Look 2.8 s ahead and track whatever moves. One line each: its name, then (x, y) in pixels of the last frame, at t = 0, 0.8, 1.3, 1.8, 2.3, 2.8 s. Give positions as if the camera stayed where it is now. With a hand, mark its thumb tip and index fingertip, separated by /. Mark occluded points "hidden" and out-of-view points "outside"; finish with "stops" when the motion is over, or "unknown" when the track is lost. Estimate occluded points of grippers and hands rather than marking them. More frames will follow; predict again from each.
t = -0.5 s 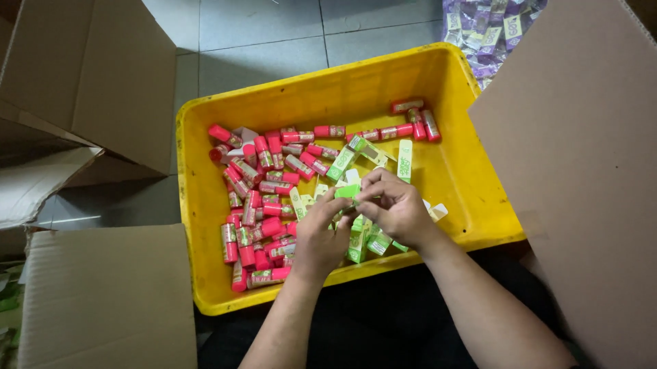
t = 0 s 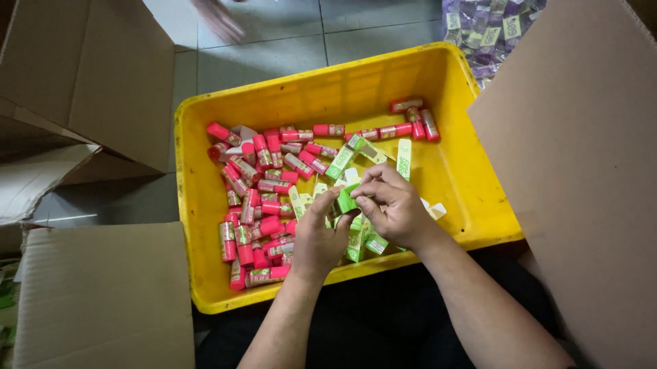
left hand: (357, 213)/(337, 191) (357, 213)/(355, 197) (342, 214)/(343, 195) (338, 218)/(337, 200) (336, 210)/(335, 191) (359, 220)/(357, 193)
right hand: (356, 196)/(350, 194) (361, 209)/(353, 178) (347, 212)/(344, 175) (341, 218)/(339, 180) (343, 209)/(344, 178) (364, 217)/(356, 176)

